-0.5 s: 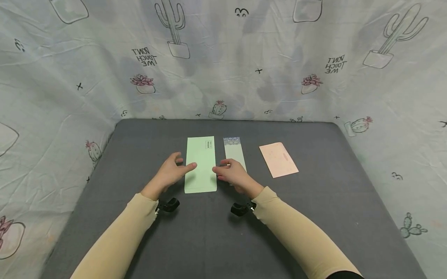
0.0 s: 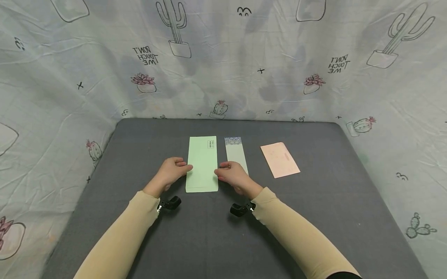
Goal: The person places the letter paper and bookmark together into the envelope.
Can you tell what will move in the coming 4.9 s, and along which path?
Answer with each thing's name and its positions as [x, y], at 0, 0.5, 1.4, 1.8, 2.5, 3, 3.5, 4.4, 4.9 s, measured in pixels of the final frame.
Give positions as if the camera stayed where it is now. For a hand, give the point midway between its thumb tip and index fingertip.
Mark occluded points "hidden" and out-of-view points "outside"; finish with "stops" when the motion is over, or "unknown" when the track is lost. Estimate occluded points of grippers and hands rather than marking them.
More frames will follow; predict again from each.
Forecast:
light green envelope: [203, 164] [201, 165] [197, 154] [193, 151] [194, 154] [198, 155] [202, 162] [195, 169] [197, 168]
left hand: [183, 162] [186, 166] [185, 163] [187, 162] [191, 167] [174, 159] [189, 155] [206, 169] [207, 169]
right hand: [215, 168] [214, 170] [213, 171] [218, 169] [219, 166] [224, 163] [228, 162] [221, 162] [222, 161]

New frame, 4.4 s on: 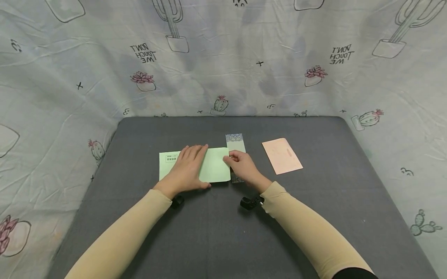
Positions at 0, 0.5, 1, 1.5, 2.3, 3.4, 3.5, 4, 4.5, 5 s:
right hand: [220, 158] [221, 158] [225, 158] [221, 159] [220, 163] [223, 162] [226, 160] [254, 153] [281, 151] [293, 158]

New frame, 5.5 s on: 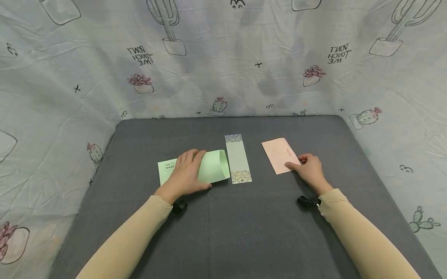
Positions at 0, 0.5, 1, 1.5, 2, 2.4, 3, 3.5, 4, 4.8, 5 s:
folded pink letter paper: [281, 156] [281, 156] [281, 156] [281, 156] [281, 157] [281, 156] [282, 153] [282, 149] [279, 149] [257, 158] [255, 158]
right hand: [292, 161] [292, 162] [293, 161] [292, 163] [292, 162] [291, 162] [293, 160] [293, 153] [291, 151] [268, 156] [266, 156]

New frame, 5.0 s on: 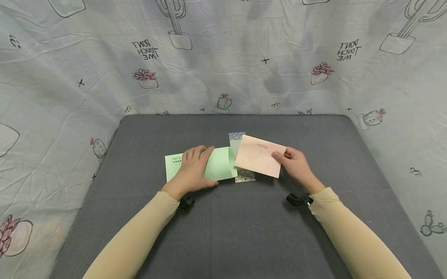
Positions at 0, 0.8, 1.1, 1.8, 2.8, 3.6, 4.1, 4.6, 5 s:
folded pink letter paper: [261, 157] [256, 161] [256, 163] [255, 164] [253, 166] [251, 165] [247, 165] [244, 167] [242, 168]
right hand: [272, 154] [269, 160] [268, 161] [265, 160] [262, 159] [259, 158] [255, 159] [251, 161] [247, 162]

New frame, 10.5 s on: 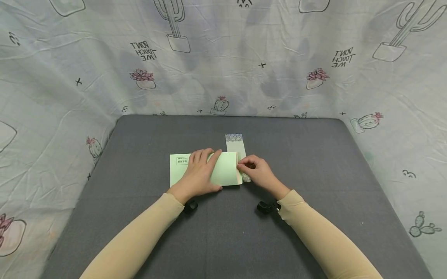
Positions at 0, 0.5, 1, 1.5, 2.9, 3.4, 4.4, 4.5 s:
light green envelope: [206, 169] [206, 169] [204, 170] [202, 170] hidden [196, 169] [194, 169] hidden
patterned paper bookmark: [237, 150] [237, 150] [237, 150] [237, 150] [238, 157] stops

